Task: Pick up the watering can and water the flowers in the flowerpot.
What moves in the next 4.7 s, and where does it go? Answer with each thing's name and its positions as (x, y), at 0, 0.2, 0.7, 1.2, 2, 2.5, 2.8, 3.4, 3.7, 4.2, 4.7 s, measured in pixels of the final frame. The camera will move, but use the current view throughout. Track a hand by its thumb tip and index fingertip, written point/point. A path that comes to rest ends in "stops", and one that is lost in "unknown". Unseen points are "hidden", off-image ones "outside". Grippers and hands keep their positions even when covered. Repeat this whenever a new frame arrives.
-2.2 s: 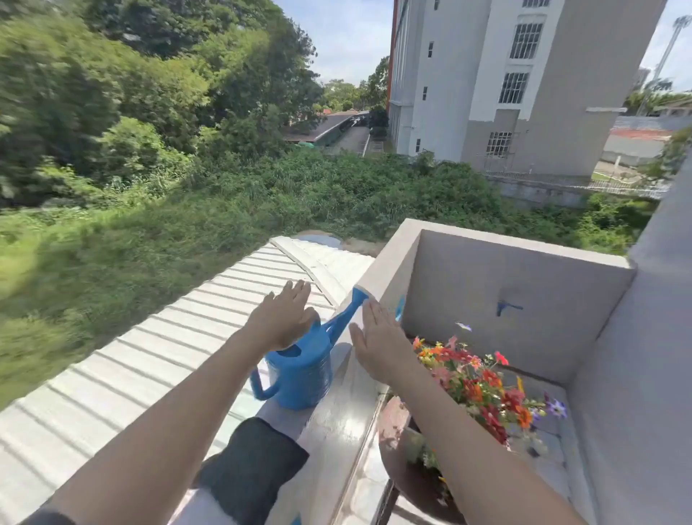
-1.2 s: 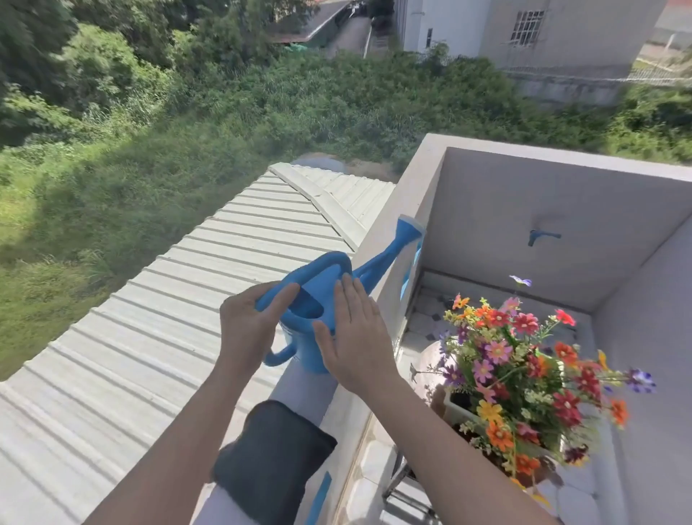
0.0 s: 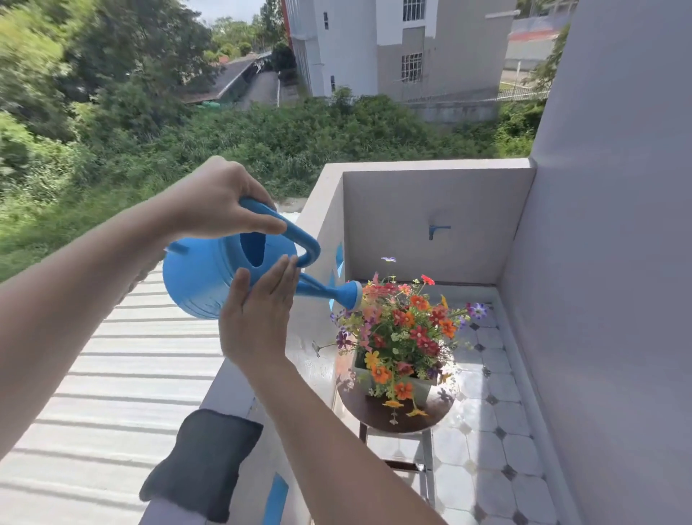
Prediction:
blue watering can: (232, 265) (211, 280) (229, 284) (208, 305) (233, 274) (232, 247) (237, 215) (228, 227) (198, 235) (210, 244) (206, 278)
left hand: (285, 226)/(279, 222) (273, 241)/(266, 238) (300, 241)/(288, 237) (291, 253)/(280, 252) (322, 215)/(298, 221) (324, 192)/(303, 197) (321, 161)/(299, 166) (314, 174)/(293, 180) (297, 188)/(274, 191) (312, 182)/(291, 190) (321, 218)/(294, 224)
right hand: (240, 269)/(284, 255) (218, 284)/(269, 269) (226, 287)/(290, 269) (211, 306)/(280, 286) (242, 270)/(300, 255) (245, 244)/(298, 236) (252, 215)/(301, 207) (242, 224)/(294, 222) (215, 235)/(272, 234) (226, 236)/(291, 232) (230, 264)/(297, 259)

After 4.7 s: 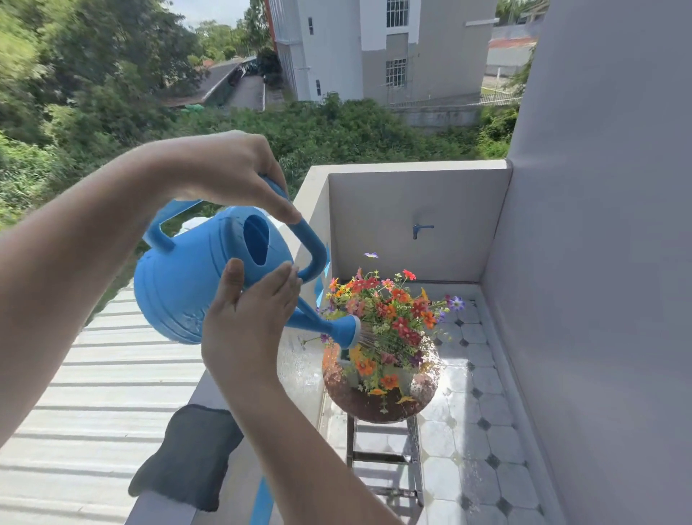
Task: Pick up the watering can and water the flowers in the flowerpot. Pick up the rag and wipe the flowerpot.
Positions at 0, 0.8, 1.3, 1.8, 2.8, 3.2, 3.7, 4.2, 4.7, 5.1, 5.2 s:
blue watering can: (211, 268) (231, 251) (217, 260) (205, 252) (207, 282) (250, 299) (225, 319) (233, 329) (240, 322) (251, 308) (251, 308)
left hand: (308, 217)/(284, 223) (324, 194)/(300, 203) (316, 205)/(288, 211) (304, 204)/(268, 208) (296, 216)/(273, 222) (241, 234)/(238, 237) (185, 289)/(195, 314) (207, 305)/(215, 317) (207, 299)/(213, 298) (182, 390)/(183, 396) (209, 404)/(188, 407)
right hand: (229, 258)/(287, 255) (255, 239)/(302, 233) (245, 244)/(292, 244) (236, 242)/(279, 241) (241, 258)/(273, 261) (240, 277)/(278, 254) (226, 303)/(229, 274) (241, 319)/(244, 294) (244, 316)/(252, 289) (250, 384)/(275, 354) (242, 405)/(270, 380)

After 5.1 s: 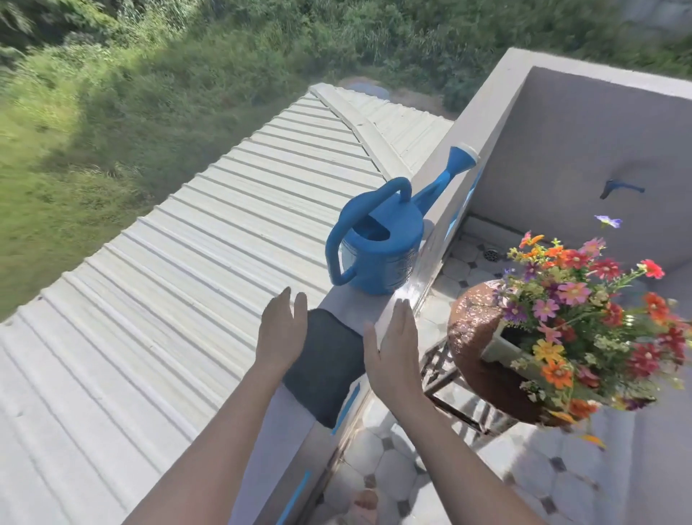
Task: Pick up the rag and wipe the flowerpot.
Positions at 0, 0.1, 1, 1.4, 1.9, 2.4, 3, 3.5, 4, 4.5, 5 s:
dark grey rag: (324, 363) (324, 363) (493, 401) (586, 465) (466, 358) (479, 328) (535, 280) (520, 282) (555, 305) (563, 333) (493, 288)
pale green flowerpot with colorful flowers: (568, 336) (568, 336) (568, 336) (568, 336) (568, 336) (598, 333) (605, 300) (589, 288) (589, 289) (579, 290) (569, 295)
left hand: (300, 293)/(296, 294) (319, 315)/(296, 303) (477, 398)/(481, 374) (577, 460)/(567, 437) (456, 342)/(464, 344) (474, 317)/(467, 306) (548, 287)/(520, 258) (506, 299)/(517, 272) (538, 322)/(562, 300) (550, 350)/(574, 347) (487, 292)/(488, 265)
right hand: (368, 320)/(399, 297) (352, 334)/(382, 317) (532, 348)/(540, 342) (629, 429)/(628, 401) (602, 395)/(577, 378) (582, 360)/(571, 356) (591, 296)/(605, 323) (589, 287)/(590, 303) (587, 292)/(586, 301) (611, 288)/(581, 283) (578, 296)/(582, 309)

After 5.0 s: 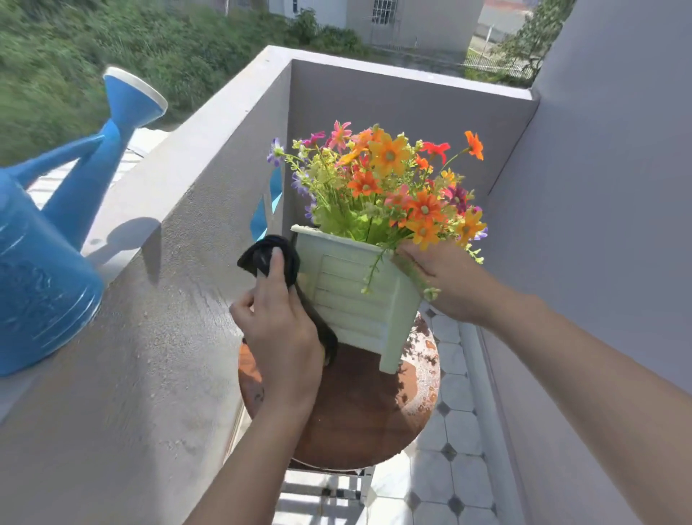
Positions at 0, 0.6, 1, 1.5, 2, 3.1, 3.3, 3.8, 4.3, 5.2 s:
dark grey rag: (281, 276) (285, 293) (284, 294) (274, 320) (341, 278) (359, 275) (307, 263) (266, 315) (285, 334) (307, 380)
pale green flowerpot with colorful flowers: (370, 244) (362, 239) (365, 247) (350, 257) (363, 255) (387, 248) (381, 260) (377, 275) (392, 281) (381, 281)
left hand: (289, 287)/(278, 248) (306, 223)/(298, 249) (309, 225)/(297, 249) (290, 226)/(294, 269) (357, 300)/(363, 251) (364, 297)/(360, 255) (313, 270)/(301, 244) (317, 241)/(292, 261) (317, 254)/(289, 283) (288, 331)/(305, 340)
right hand: (399, 254)/(408, 270) (356, 279)/(373, 258) (332, 281)/(339, 238) (311, 272)/(329, 269) (381, 282)/(388, 305) (407, 276)/(417, 292) (403, 286)/(416, 301) (410, 303)/(410, 306) (397, 333)/(435, 314) (414, 324)/(429, 321)

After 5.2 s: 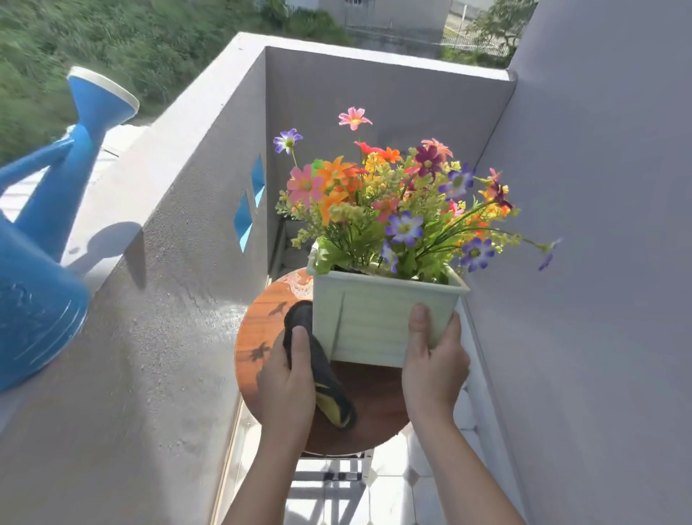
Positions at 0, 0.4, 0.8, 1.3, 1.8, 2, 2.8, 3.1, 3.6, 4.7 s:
dark grey rag: (319, 368) (308, 327) (291, 333) (308, 349) (335, 355) (328, 271) (305, 266) (383, 301) (283, 303) (360, 349)
pale green flowerpot with colorful flowers: (389, 265) (388, 270) (379, 274) (357, 272) (379, 260) (388, 267) (390, 258) (387, 255) (384, 275) (402, 264)
left hand: (298, 321)/(313, 329) (295, 260)/(311, 273) (319, 268)/(299, 282) (303, 267)/(286, 276) (327, 242)/(317, 273) (339, 262)/(338, 240) (324, 271)/(308, 249) (378, 315)/(378, 277) (309, 223)/(317, 247) (356, 274)/(356, 295)
right hand: (421, 306)/(432, 303) (421, 317)/(426, 315) (410, 317)/(445, 296) (353, 295)/(371, 275) (412, 276)/(416, 296) (424, 278)/(429, 305) (436, 271)/(432, 294) (444, 272)/(439, 292) (451, 294)/(441, 301) (426, 293)/(409, 290)

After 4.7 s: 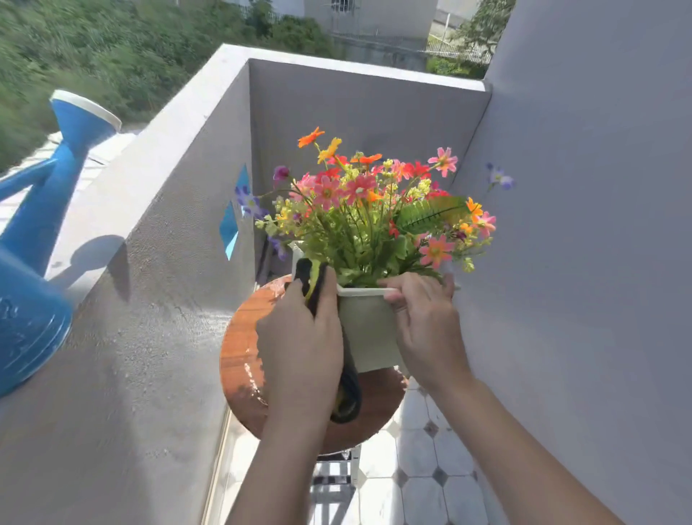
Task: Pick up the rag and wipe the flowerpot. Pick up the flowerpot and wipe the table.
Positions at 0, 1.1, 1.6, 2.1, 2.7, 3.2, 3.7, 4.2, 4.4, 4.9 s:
dark grey rag: (333, 346) (296, 332) (291, 296) (283, 244) (407, 153) (448, 97) (450, 310) (329, 351) (323, 366) (337, 390)
pale green flowerpot with colorful flowers: (373, 265) (354, 281) (356, 297) (373, 170) (537, 105) (679, 53) (595, 141) (497, 200) (494, 200) (491, 212)
left hand: (328, 275)/(329, 295) (267, 262)/(279, 283) unknown
right hand: (398, 293)/(383, 290) (396, 287)/(383, 299) (406, 300)/(392, 313) (479, 187)/(432, 229) (566, 197)/(534, 191) outside/(663, 144) (602, 211)/(590, 197) (500, 258)/(486, 246) (496, 257)/(478, 248) (500, 271)/(484, 261)

